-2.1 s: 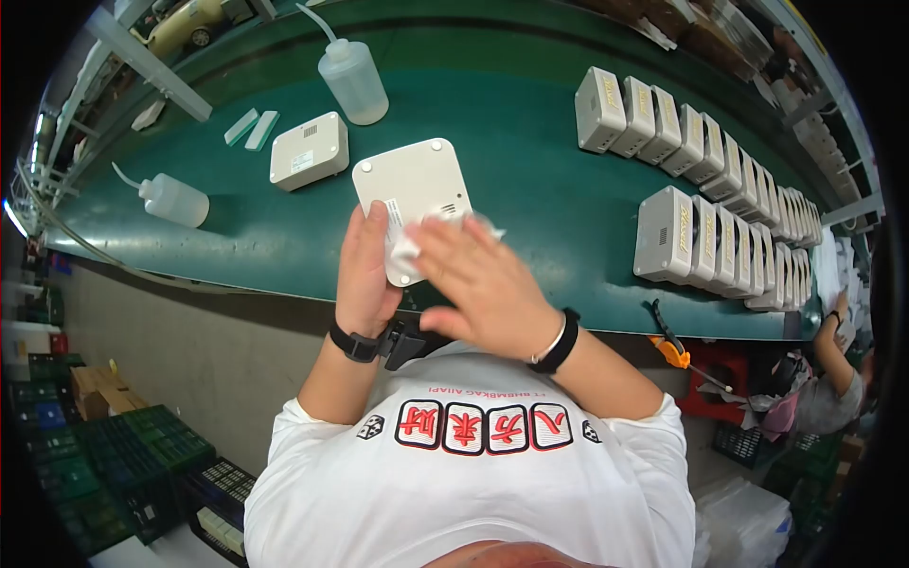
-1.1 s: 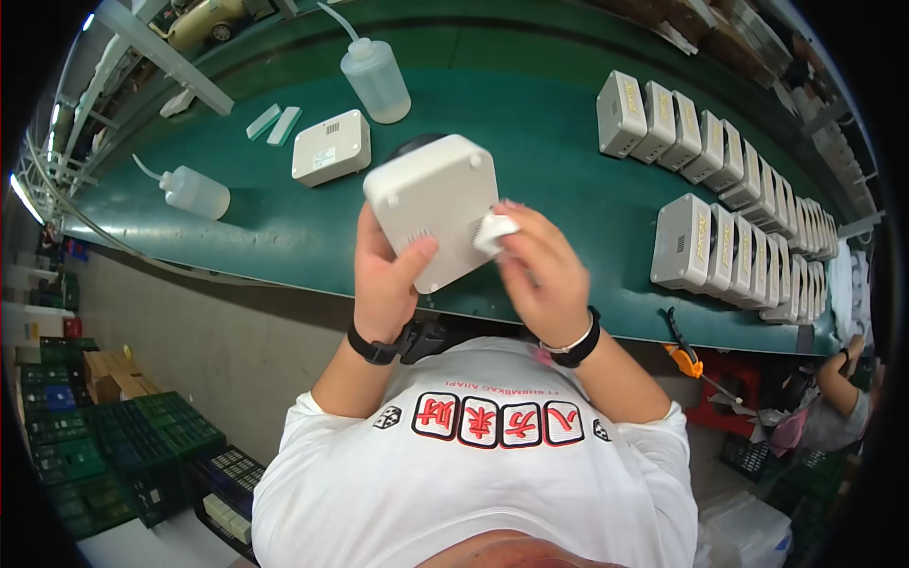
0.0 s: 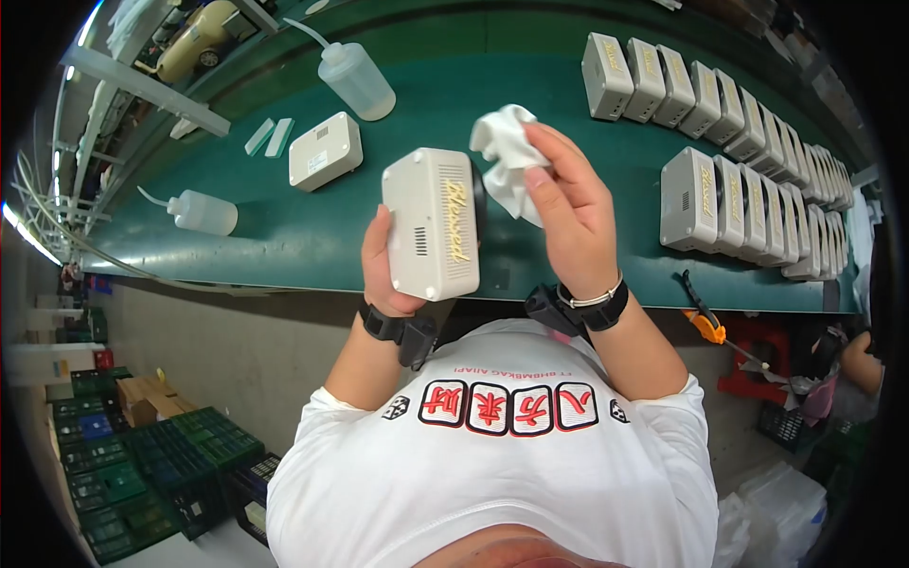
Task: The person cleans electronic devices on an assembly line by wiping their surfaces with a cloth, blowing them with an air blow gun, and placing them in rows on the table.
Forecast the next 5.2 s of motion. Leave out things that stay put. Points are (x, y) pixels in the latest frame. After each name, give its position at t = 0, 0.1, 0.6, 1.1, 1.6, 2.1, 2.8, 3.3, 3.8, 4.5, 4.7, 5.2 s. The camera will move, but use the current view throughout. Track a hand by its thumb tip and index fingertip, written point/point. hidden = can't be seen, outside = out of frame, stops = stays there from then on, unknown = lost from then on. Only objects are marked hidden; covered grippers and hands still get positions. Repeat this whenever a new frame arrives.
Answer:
beige turntable-style speaker: (432, 223) (440, 230) (462, 175) (452, 189) (454, 214) (451, 210) (414, 195) (424, 233) (374, 329) (392, 323) (388, 326) (397, 337)
white cloth: (510, 159) (449, 158) (523, 158) (522, 191) (507, 135) (429, 262) (582, 203) stops
orange air blow gun: (707, 327) (707, 327) (707, 327) (707, 327) (707, 327) (707, 327) (707, 327) (707, 322) (574, 357) (450, 334) (455, 328) (449, 350)
left hand: (375, 204)/(436, 182) (382, 197)/(441, 176) (413, 183)/(428, 155) (393, 193)/(458, 164) (384, 185)/(459, 170) (386, 183)/(467, 181) (384, 186)/(433, 170) (394, 232)/(404, 204) (360, 349)/(349, 295) (395, 336)/(375, 316) (386, 331)/(374, 315) (376, 331)/(385, 327)
right hand: (518, 182)/(512, 137) (470, 222)/(469, 152) (505, 189)/(502, 146) (510, 201)/(508, 172) (500, 168)/(492, 126) (449, 292)/(424, 274) (611, 366)/(613, 357) (701, 324)/(699, 313) (565, 383)/(571, 345) (462, 349)/(476, 328) (464, 344)/(481, 324) (461, 360)/(481, 340)

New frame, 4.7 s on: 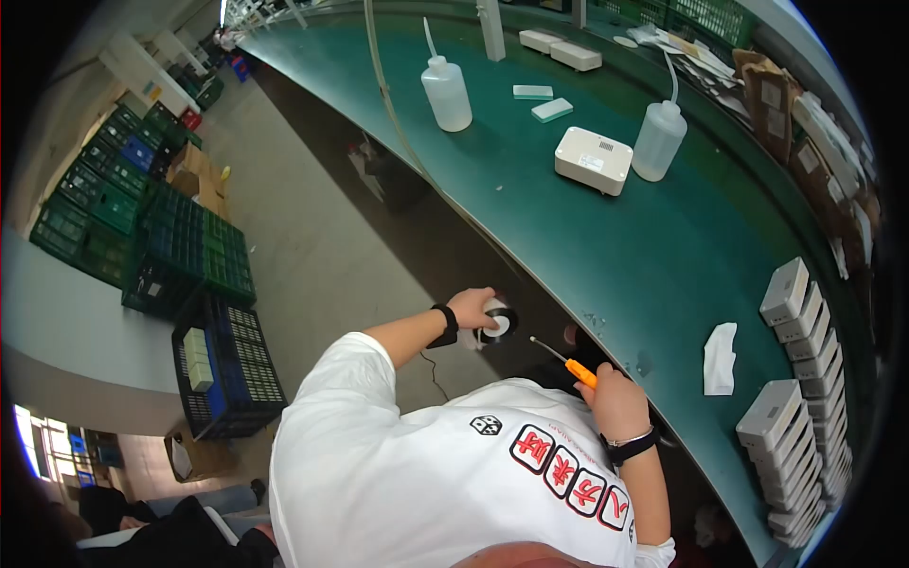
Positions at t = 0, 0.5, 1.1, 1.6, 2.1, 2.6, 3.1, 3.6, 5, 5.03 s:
beige turntable-style speaker: (494, 321) (482, 335) (645, 338) (763, 384) stops
orange air blow gun: (582, 373) (606, 387) (770, 489) (759, 533) (755, 503) (769, 465) (790, 449) (801, 428) (643, 434) (643, 433)
beige turntable-style speaker: (577, 55) (577, 55) (577, 55) (577, 55) (577, 55) (577, 55) (577, 55) (703, 123) (490, 340) (489, 341)
left hand: (497, 324)/(495, 304) (476, 315)/(484, 319) (662, 338)/(684, 288) (785, 403)/(786, 353) (716, 218)/(686, 188) (699, 172)/(670, 143) (703, 133)/(675, 128) (700, 116)/(700, 127) (465, 342)/(494, 323) (462, 342)/(492, 325)
right hand: (578, 390)/(602, 387) (577, 401)/(599, 399) (744, 477)/(747, 462) (741, 525)/(743, 501) (736, 501)/(733, 475) (736, 467)/(727, 455) (753, 460)/(740, 455) (756, 444)/(749, 434) (628, 440)/(651, 438) (628, 439)/(652, 437)

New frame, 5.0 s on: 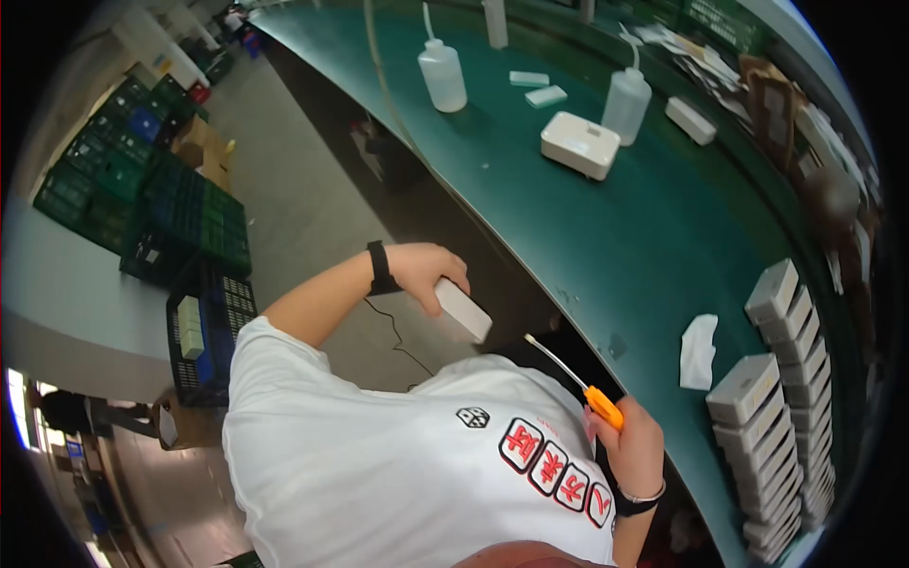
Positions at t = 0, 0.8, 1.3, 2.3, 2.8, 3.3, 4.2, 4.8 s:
orange air blow gun: (604, 408) (638, 439) (681, 480) (692, 482) (693, 474) (661, 461) (602, 403) (599, 407)
beige turntable-style speaker: (462, 310) (510, 302) (668, 182) (650, 157) stops
beige turntable-style speaker: (690, 121) (690, 121) (690, 121) (746, 180) (776, 204) (630, 270) (487, 292) (436, 273)
left hand: (434, 308)/(465, 294) (473, 303)/(495, 265) (664, 184)/(649, 147) (762, 184)/(755, 185) (776, 197)/(767, 215) (595, 257)/(606, 244) (450, 306)/(471, 272) (421, 284)/(455, 287)
right hand: (594, 419)/(619, 419) (618, 451)/(632, 431) (670, 478)/(679, 459) (687, 477)/(693, 464) (687, 472)/(695, 457) (644, 465)/(661, 453) (590, 413)/(620, 412) (587, 418)/(615, 417)

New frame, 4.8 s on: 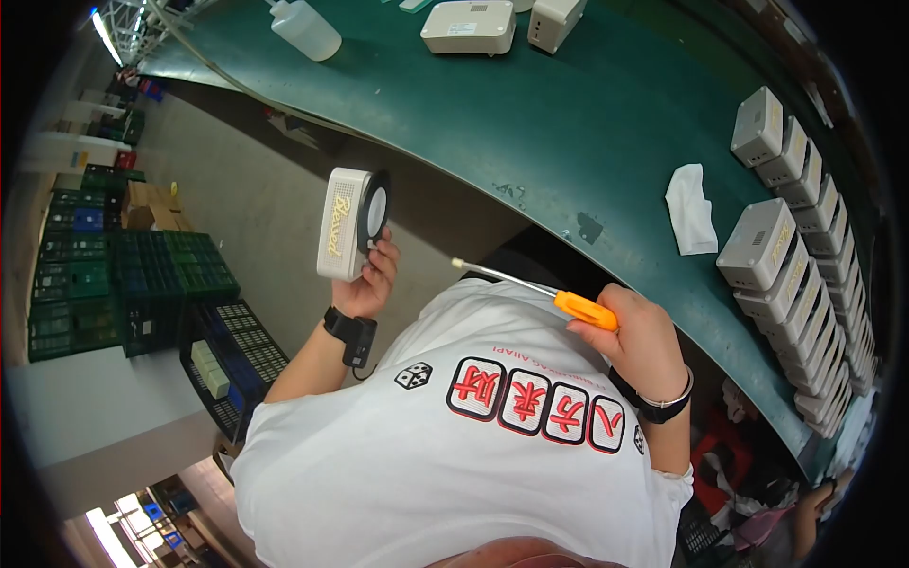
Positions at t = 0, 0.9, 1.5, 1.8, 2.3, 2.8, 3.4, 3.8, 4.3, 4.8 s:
white cloth: (690, 210) (690, 210) (690, 210) (686, 193) (711, 144) (662, 98) (667, 127) (619, 112) (630, 96) (692, 110)
orange air blow gun: (585, 310) (738, 413) (727, 396) stops
beige turntable-style speaker: (351, 224) (567, 224) (631, 160) (672, 79) (654, 91) (645, 90) stops
left hand: (349, 240)/(384, 228) (514, 212)/(551, 192) (605, 113)/(637, 130) (642, 44)/(659, 54) (628, 58)/(641, 50) (623, 61)/(636, 56) (622, 53)/(630, 51) (621, 49)/(623, 44) (622, 52)/(623, 51) (620, 45)/(629, 52)
right hand: (571, 328)/(607, 316) (737, 398)/(741, 390) (707, 346)/(710, 330) (690, 231)/(702, 200) (721, 137)/(731, 133) (670, 108)/(677, 75) (661, 136)/(670, 95) (629, 120)/(628, 99) (647, 107)/(643, 89) (706, 101)/(708, 93)

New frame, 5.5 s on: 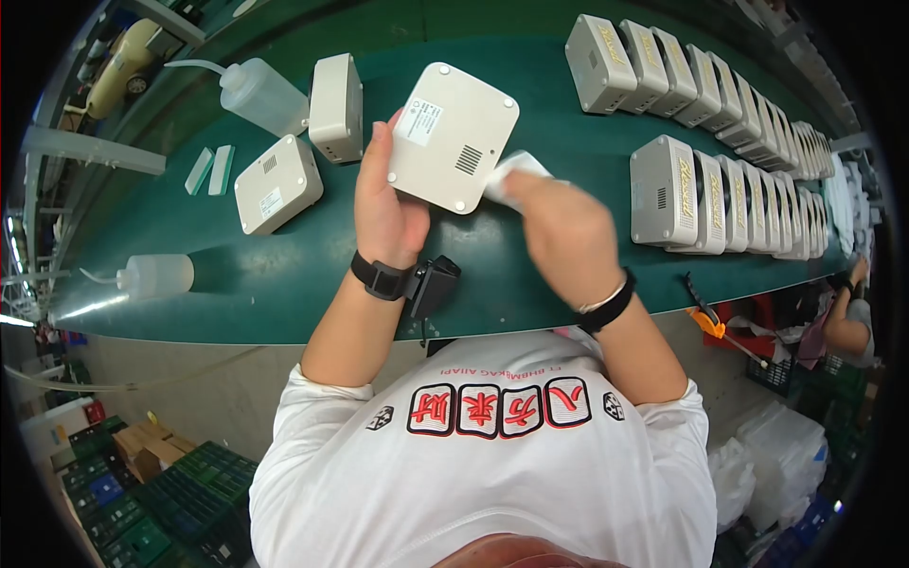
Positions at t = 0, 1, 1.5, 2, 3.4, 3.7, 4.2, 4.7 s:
white cloth: (514, 176) (540, 128) (437, 169) (621, 177) (614, 160) (571, 201) (485, 165) (569, 193)
beige turntable-style speaker: (450, 138) (472, 154) (483, 150) (514, 181) (537, 178) (521, 207) (522, 177) (454, 164)
left hand: (372, 123)/(413, 109) (394, 128)/(439, 112) (371, 133)/(445, 114) (501, 226)/(483, 123) (500, 259)/(470, 120) (515, 268)/(503, 166) (506, 211)/(481, 146) (396, 145)/(469, 133)
right hand: (527, 199)/(514, 175) (469, 208)/(491, 120) (463, 231)/(425, 175) (637, 196)/(628, 170) (574, 203)/(594, 126) (556, 249)/(590, 147) (497, 267)/(478, 203) (605, 178)/(589, 156)

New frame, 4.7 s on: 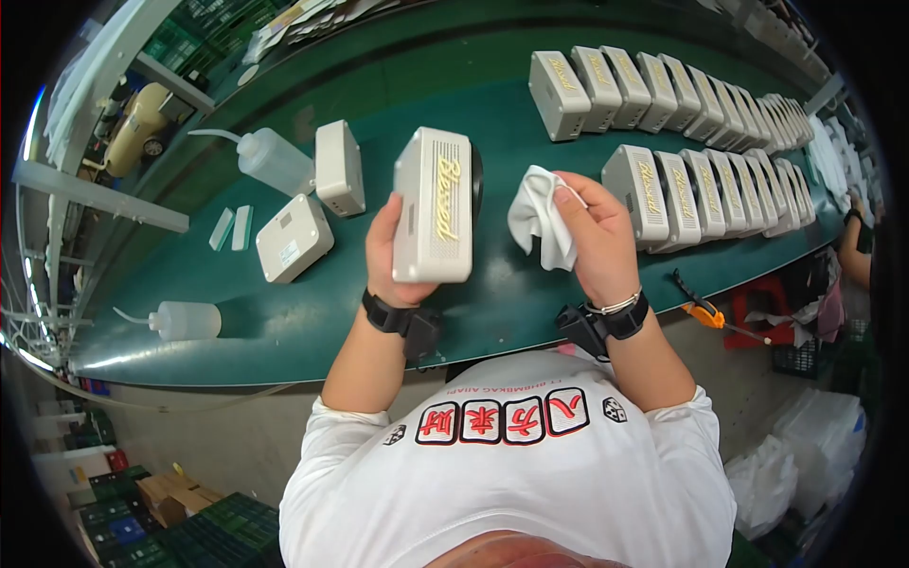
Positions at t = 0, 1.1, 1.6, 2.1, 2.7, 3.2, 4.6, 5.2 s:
white cloth: (543, 216) (562, 232) (532, 231) (532, 231) (532, 231) (532, 231) (532, 231) hidden
orange air blow gun: (704, 314) (704, 314) (704, 314) (709, 324) (519, 446) (509, 453) (667, 370) (735, 357)
beige turntable-style speaker: (435, 204) (500, 240) (455, 209) (390, 279) (384, 443) (394, 444) (373, 424) (545, 271)
left hand: (384, 194)/(446, 178) (471, 234)/(492, 208) (402, 224)/(431, 194) (341, 277)/(379, 249) (379, 453)/(361, 428) (379, 457)/(370, 433) (333, 438)/(351, 405) (514, 263)/(521, 242)
right hand: (559, 193)/(545, 177) (547, 184)/(544, 181) (626, 355)/(630, 353) (694, 318)/(695, 306) (520, 446)/(527, 419) (514, 452)/(515, 427) (653, 360)/(641, 337) (735, 347)/(704, 351)

